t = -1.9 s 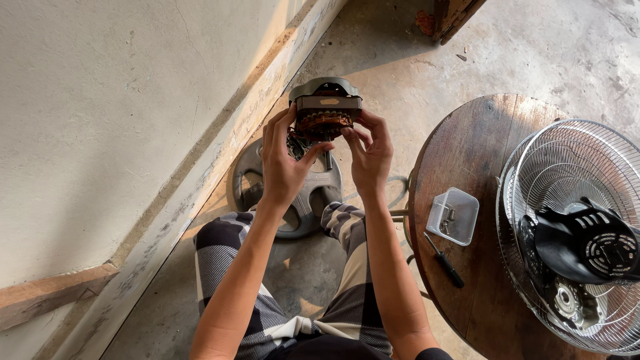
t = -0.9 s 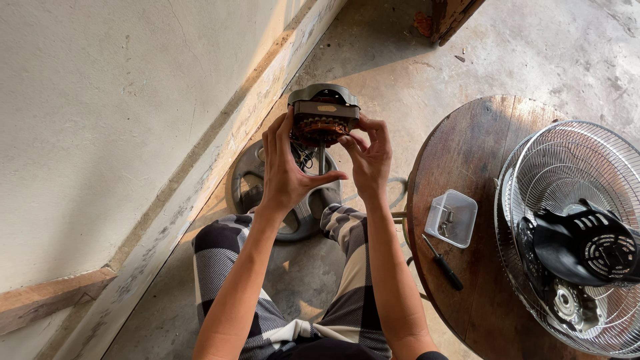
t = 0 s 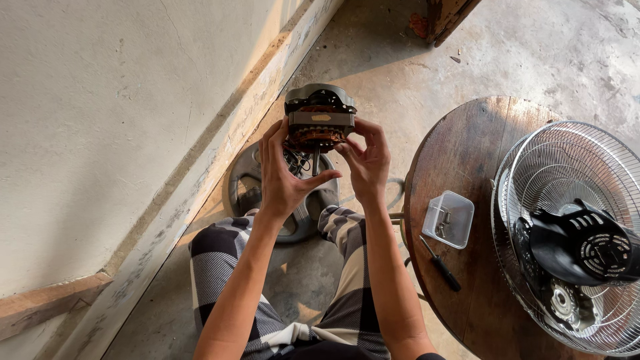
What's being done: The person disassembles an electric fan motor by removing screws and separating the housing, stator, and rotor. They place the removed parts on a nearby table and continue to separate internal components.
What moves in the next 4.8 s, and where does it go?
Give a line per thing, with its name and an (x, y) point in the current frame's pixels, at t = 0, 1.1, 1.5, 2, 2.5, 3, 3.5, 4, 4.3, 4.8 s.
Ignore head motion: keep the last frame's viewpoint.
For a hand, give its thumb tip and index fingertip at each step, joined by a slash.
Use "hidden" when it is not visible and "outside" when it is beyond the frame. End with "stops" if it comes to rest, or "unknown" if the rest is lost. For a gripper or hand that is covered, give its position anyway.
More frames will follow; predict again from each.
copper-wound motor stator: (320, 128) (316, 152) (310, 166) (309, 180) (306, 196) (310, 219) (352, 253) (421, 296) (453, 316) (491, 341)
left hand: (339, 178)/(285, 121) (332, 198)/(282, 139) (326, 207)/(277, 155) (321, 218)/(275, 168) (281, 215)/(272, 182) (281, 239)/(270, 202) (329, 271)/(311, 233) (381, 295)/(393, 268) (407, 304)/(429, 286) (448, 326)/(477, 306)
right hand: (337, 147)/(351, 124) (332, 169)/(349, 141) (327, 181)/(342, 155) (325, 194)/(339, 168) (322, 208)/(338, 181) (327, 233)/(346, 201) (371, 263)/(393, 235) (438, 307)/(462, 283) (470, 330)/(496, 311) (510, 357)/(531, 341)

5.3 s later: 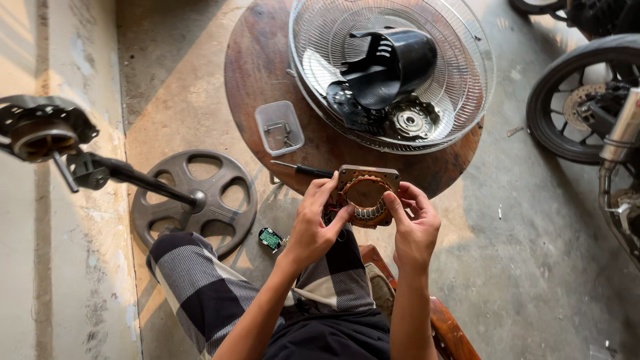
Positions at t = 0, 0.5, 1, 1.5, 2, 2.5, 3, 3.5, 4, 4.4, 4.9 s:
copper-wound motor stator: (366, 195) (373, 191) (369, 183) (369, 176) (370, 174) (368, 175) (369, 174) stops
black-handled screwdriver: (304, 170) (304, 170) (304, 170) (304, 170) (304, 170) (304, 170) (304, 170) (311, 175) (332, 169) (337, 168) (327, 172)
left hand: (352, 210)/(339, 173) (364, 192)/(353, 168) (361, 177)/(349, 161) (359, 164)/(348, 153) (365, 170)/(348, 152) (364, 179)/(351, 157) (351, 181)/(343, 163) (311, 184)/(316, 166) (336, 173)/(329, 154) (334, 176)/(331, 163) (322, 185)/(316, 170)
right hand: (388, 195)/(397, 183) (394, 189)/(398, 183) (389, 175)/(394, 170) (389, 166)/(394, 162) (389, 171)/(397, 163) (385, 176)/(392, 164) (380, 178)/(392, 164) (362, 184)/(371, 167) (362, 185)/(369, 169) (363, 187)/(370, 172) (360, 191)/(367, 174)

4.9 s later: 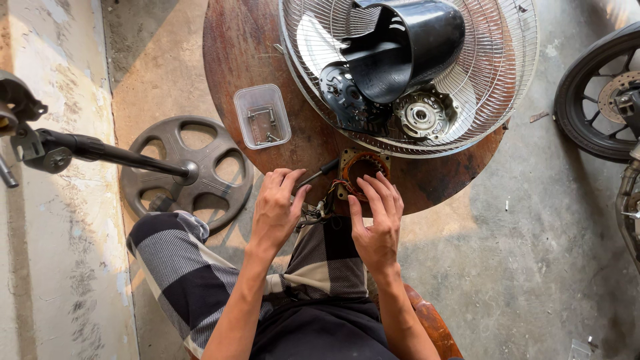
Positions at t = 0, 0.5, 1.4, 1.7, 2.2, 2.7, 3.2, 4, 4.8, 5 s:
metal rotor with shaft: (5, 128) (5, 128) (5, 128) (5, 128) (5, 128) (7, 126) (18, 125) (34, 131) (35, 136) (37, 137)
left hand: (308, 188)/(302, 171) (251, 212)/(242, 198) (109, 246)/(94, 232) (64, 232)/(48, 214) outside outside (7, 164)/(4, 139) (9, 153)/outside outside (21, 157)/outside
right hand: (351, 198)/(360, 180) (301, 211)/(305, 191) (166, 233)/(150, 209) (126, 222)/(108, 194) (75, 169)/(54, 139) (51, 140)/(35, 97) (51, 136)/(42, 99) (63, 133)/(43, 100) (67, 135)/(58, 107) (69, 136)/(59, 108)

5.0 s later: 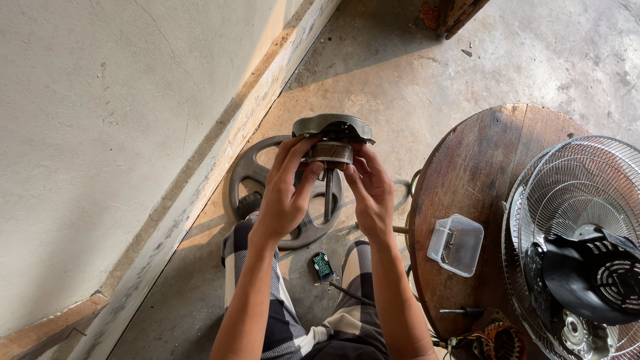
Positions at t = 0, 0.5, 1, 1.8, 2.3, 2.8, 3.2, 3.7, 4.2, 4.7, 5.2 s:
metal rotor with shaft: (330, 154) (333, 155) (332, 156) (331, 157) (331, 160) (336, 186) (348, 201) (356, 236) (361, 272) (381, 303) (423, 324)
left hand: (327, 173)/(317, 136) (338, 236)/(311, 137) (341, 232)/(314, 141) (341, 233)/(311, 141) (349, 219)/(313, 141) (332, 207)/(323, 158) (339, 219)/(336, 187) (348, 255)/(340, 222) (354, 293)/(341, 257) (378, 328)/(364, 299) (421, 353)/(422, 335)
right hand: (349, 169)/(353, 142) (351, 167)/(356, 139) (349, 166)/(353, 140) (350, 169)/(352, 142) (345, 175)/(351, 145) (345, 200)/(352, 174) (364, 214)/(366, 188) (373, 254)/(376, 222) (375, 303)/(389, 257) (390, 359)/(395, 313) (414, 355)/(406, 328)

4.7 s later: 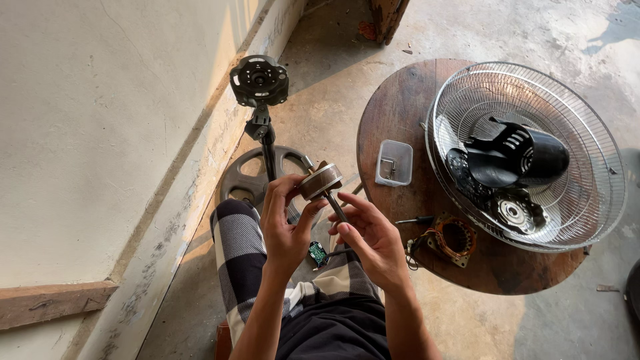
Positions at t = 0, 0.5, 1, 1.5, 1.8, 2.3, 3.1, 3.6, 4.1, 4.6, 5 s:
metal rotor with shaft: (321, 182) (361, 196) (413, 216) (467, 249) (500, 276) (520, 278) (507, 258) stops
left hand: (324, 201)/(305, 178) (365, 215)/(353, 190) (414, 235)/(414, 207) (467, 266)/(477, 240) (498, 290)/(516, 269) (524, 291)/(538, 273) (500, 267)/(518, 251) (505, 270)/(515, 251) (505, 273)/(511, 254) (481, 264)/(489, 249) (421, 234)/(422, 217)
right hand: (342, 226)/(341, 196) (369, 230)/(361, 216) (416, 246)/(407, 233) (463, 273)/(458, 263) (500, 300)/(497, 287) (518, 298)/(515, 287) (516, 272)/(517, 263) (519, 277)/(529, 265) (519, 283)/(539, 267) (512, 275)/(532, 259) (456, 247)/(471, 227)

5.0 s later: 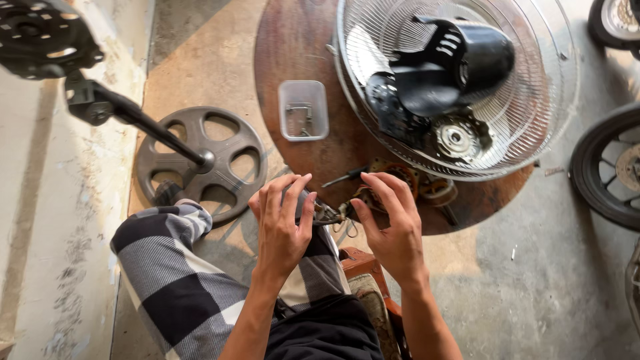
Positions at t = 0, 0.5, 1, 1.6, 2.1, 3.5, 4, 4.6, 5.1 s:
dark metal motor housing with bracket: (45, 38) (45, 38) (45, 38) (45, 38) (77, 54) outside (18, 21) (146, 66) (254, 79)
left hand: (315, 196)/(308, 176) (186, 195)/(167, 177) (105, 172)/(89, 160) (54, 99)/(38, 83) (68, 74)/(58, 58) outside outside/(23, 31) (116, 72)/(139, 72) (223, 86)/(241, 84)
right hand: (354, 202)/(364, 175) (220, 201)/(217, 169) (149, 177)/(143, 145) (134, 89)/(141, 54) (127, 61)/(119, 58) outside/(68, 1) (119, 70)/(119, 64) (211, 134)/(194, 125) (291, 156)/(276, 144)

